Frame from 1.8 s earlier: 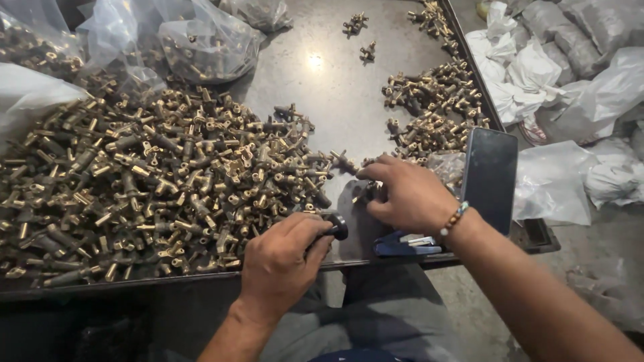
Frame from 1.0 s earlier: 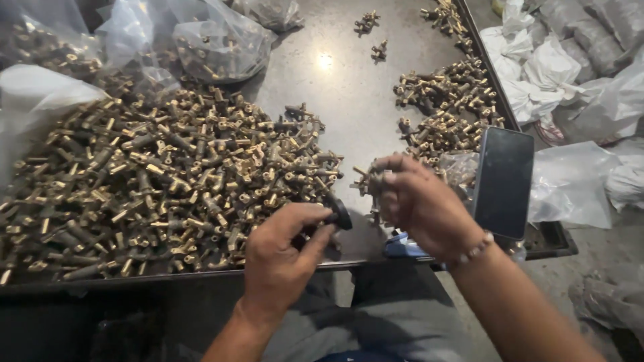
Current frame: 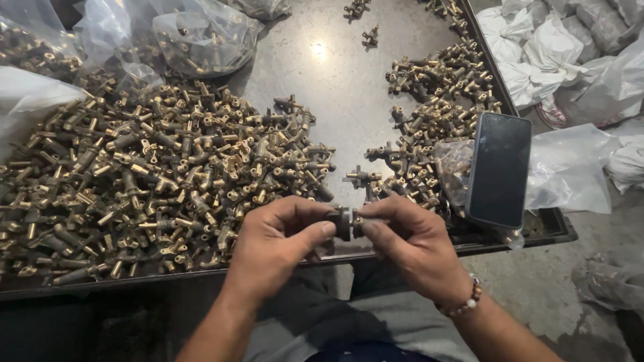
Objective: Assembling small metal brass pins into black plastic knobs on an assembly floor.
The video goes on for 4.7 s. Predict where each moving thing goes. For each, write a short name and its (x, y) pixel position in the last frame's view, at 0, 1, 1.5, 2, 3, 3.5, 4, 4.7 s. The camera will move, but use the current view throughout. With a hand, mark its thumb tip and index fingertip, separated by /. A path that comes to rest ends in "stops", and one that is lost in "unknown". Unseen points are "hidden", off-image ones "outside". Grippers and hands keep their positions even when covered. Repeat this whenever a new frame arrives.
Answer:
black plastic knob: (341, 223) (324, 220) (329, 219) (335, 209) (352, 232) (321, 219) (324, 224) (334, 207)
brass pin fitting: (360, 178) (360, 178) (367, 158) (364, 211) (372, 233) (270, 98) hidden hidden
left hand: (328, 231)/(331, 215) (316, 234)/(312, 221) (324, 236)/(317, 221) (323, 221)/(320, 205) (334, 240)/(331, 224) (303, 232)/(302, 218) (316, 238)/(311, 225) (323, 220)/(318, 203)
right hand: (372, 226)/(362, 219) (354, 151)/(354, 122) (366, 170)/(375, 156) (375, 201)/(364, 213) (373, 219)/(363, 241) (353, 154)/(346, 122) (363, 198)/(364, 189) (372, 212)/(365, 204)

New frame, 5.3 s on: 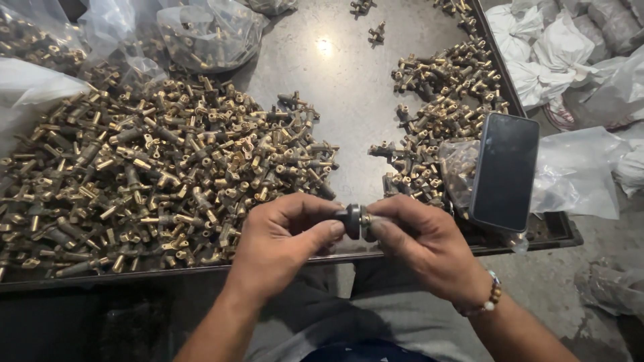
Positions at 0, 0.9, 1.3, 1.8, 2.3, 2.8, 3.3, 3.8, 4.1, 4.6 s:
black plastic knob: (351, 221) (335, 207) (339, 218) (345, 205) (353, 216) (366, 225) (332, 205) (338, 211) (338, 215) (344, 207)
brass pin fitting: (369, 222) (275, 142) (254, 172) stops
brass pin fitting: (385, 152) (383, 141) (382, 138) (376, 201) (377, 215) (384, 230) (318, 114) (258, 149) stops
brass pin fitting: hidden hidden hidden hidden hidden hidden hidden (389, 182) (382, 175) (376, 207)
left hand: (338, 229)/(339, 213) (316, 221)/(315, 206) (331, 228)/(326, 212) (333, 216)/(329, 202) (338, 222)/(339, 203) (351, 235)/(351, 216) (320, 217)/(315, 203) (328, 222)/(324, 209) (331, 222)/(324, 209) (335, 217)/(332, 203)
right hand: (379, 228)/(367, 220) (341, 150)/(346, 100) (382, 148)/(387, 139) (386, 203)/(385, 191) (383, 226)/(383, 208) (391, 225)/(384, 221) (368, 148)/(365, 107) (380, 191)/(401, 178) (374, 189)/(385, 180) (386, 209)/(377, 200)

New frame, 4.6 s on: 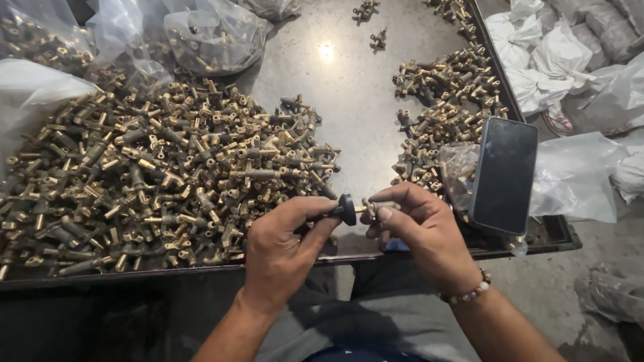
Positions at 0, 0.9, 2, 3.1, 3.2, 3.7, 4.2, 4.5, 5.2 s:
black plastic knob: (345, 209) (363, 223) (338, 215) (356, 214) (360, 214) (352, 228) (363, 219) (340, 203) (352, 215)
brass pin fitting: (375, 209) (380, 227) hidden hidden hidden hidden hidden hidden hidden
brass pin fitting: hidden hidden (401, 179) (382, 207) (381, 208) (369, 226) (383, 219) (277, 118) hidden
left hand: (336, 219)/(333, 205) (348, 232)/(348, 213) (328, 228)/(323, 213) (342, 223)/(342, 207) (348, 228)/(345, 209) (337, 228)/(343, 217) (348, 234)/(349, 220) (329, 218)/(327, 206) (343, 228)/(341, 212)
right hand: (386, 211)/(376, 202) (386, 226)/(378, 221) (396, 193)/(410, 181) (392, 210)/(391, 198) (388, 212)/(386, 201) (377, 242)/(380, 225) (390, 207)/(385, 212) (344, 127)/(334, 79) (396, 207)/(395, 195)

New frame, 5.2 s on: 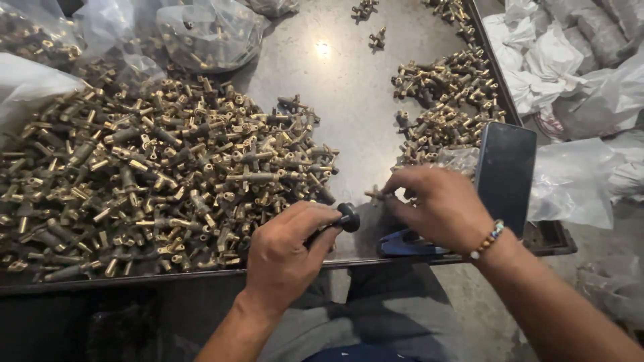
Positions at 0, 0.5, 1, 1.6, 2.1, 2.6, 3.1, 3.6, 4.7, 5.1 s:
black plastic knob: (347, 217) (350, 207) (359, 213) (368, 218) (325, 208) (335, 220) (336, 218) (348, 207) (357, 220) (334, 213)
brass pin fitting: (380, 195) (377, 206) (377, 212) (385, 219) (216, 170) (253, 185) stops
brass pin fitting: hidden hidden hidden hidden hidden hidden (374, 171) (379, 206) (376, 212) hidden
handful of brass pin fittings: hidden hidden hidden hidden (414, 123) (403, 128) (398, 139) (406, 148) stops
left hand: (339, 230)/(337, 214) (338, 217)/(334, 200) (344, 221)/(343, 203) (351, 230)/(357, 215) (312, 220)/(306, 204) (324, 230)/(326, 216) (325, 229)/(327, 216) (335, 218)/(334, 202) (339, 238)/(346, 222) (324, 222)/(319, 210)
right hand: (391, 208)/(390, 196) (391, 204)/(375, 202) (384, 216)/(374, 208) (390, 213)/(382, 226) (366, 141)/(383, 85) (388, 133)/(400, 121) (366, 185)/(370, 172) (394, 213)/(389, 198) (383, 212)/(378, 211) (349, 154)/(340, 119)

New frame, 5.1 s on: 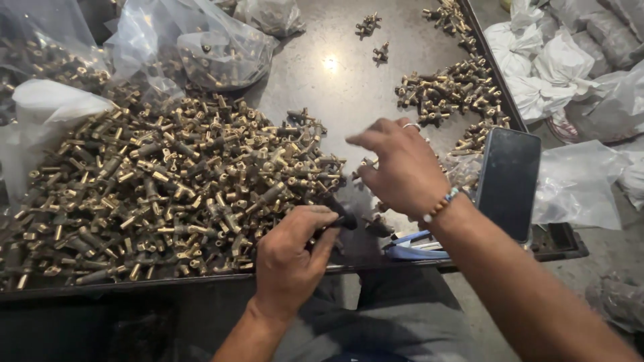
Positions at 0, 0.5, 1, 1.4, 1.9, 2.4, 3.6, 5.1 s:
black plastic knob: (344, 218) (347, 213) (354, 218) (354, 229) (333, 210) (339, 217) (355, 227) (344, 213)
brass pin fitting: (364, 169) (379, 160) (376, 217) (371, 227) (396, 180) hidden hidden hidden
left hand: (335, 227)/(330, 215) (337, 227)/(333, 212) (339, 228)/(338, 212) (341, 235)/(347, 222) (324, 222)/(318, 208) (329, 230)/(322, 215) (340, 233)/(343, 221) (333, 227)/(328, 209)
right hand: (357, 163)/(348, 130) (371, 172)/(381, 162) (382, 223)/(376, 211) (383, 244)/(380, 230) (408, 179)/(402, 175) (378, 237)/(378, 209) (379, 233)/(376, 217) (388, 177)/(384, 178)

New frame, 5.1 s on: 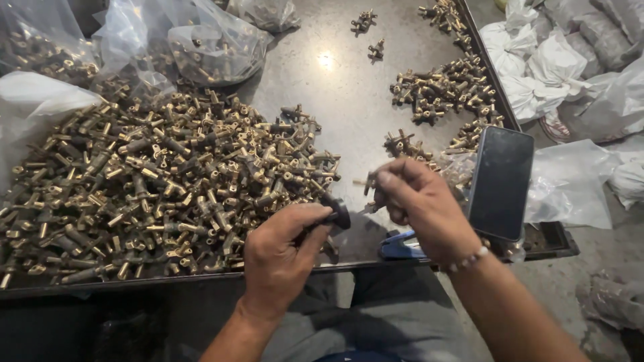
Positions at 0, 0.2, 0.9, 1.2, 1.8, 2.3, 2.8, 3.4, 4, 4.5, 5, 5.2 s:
black plastic knob: (339, 213) (343, 213) (345, 230) (354, 231) (329, 212) (340, 220) (346, 222) (345, 228) (332, 210) (338, 220) stops
handful of brass pin fittings: (406, 148) (406, 148) (406, 148) (406, 148) (406, 148) (406, 148) (406, 148) (406, 148) (406, 148) (406, 148) (369, 184) (368, 197)
brass pin fitting: (372, 183) (368, 212) (361, 229) (370, 232) (246, 163) hidden hidden hidden hidden hidden hidden hidden
brass pin fitting: hidden hidden hidden hidden hidden (371, 186) (367, 220) (363, 226) (388, 192) hidden hidden hidden
left hand: (328, 227)/(323, 209) (331, 224)/(327, 207) (332, 233)/(336, 219) (341, 242)/(342, 224) (314, 222)/(312, 208) (330, 230)/(327, 215) (334, 232)/(336, 216) (334, 228)/(338, 219) (326, 225)/(323, 211) (326, 230)/(324, 216) (330, 232)/(326, 221) (330, 232)/(326, 221)
right hand: (383, 178)/(379, 178) (380, 196)/(372, 207) (371, 225)/(366, 225) (375, 228)/(368, 240) (352, 177)/(349, 111) (378, 202)/(380, 190) (376, 228)/(368, 226) (369, 239)/(365, 220) (395, 201)/(388, 212) (374, 161)/(383, 126) (368, 194)/(367, 182) (372, 210)/(370, 183)

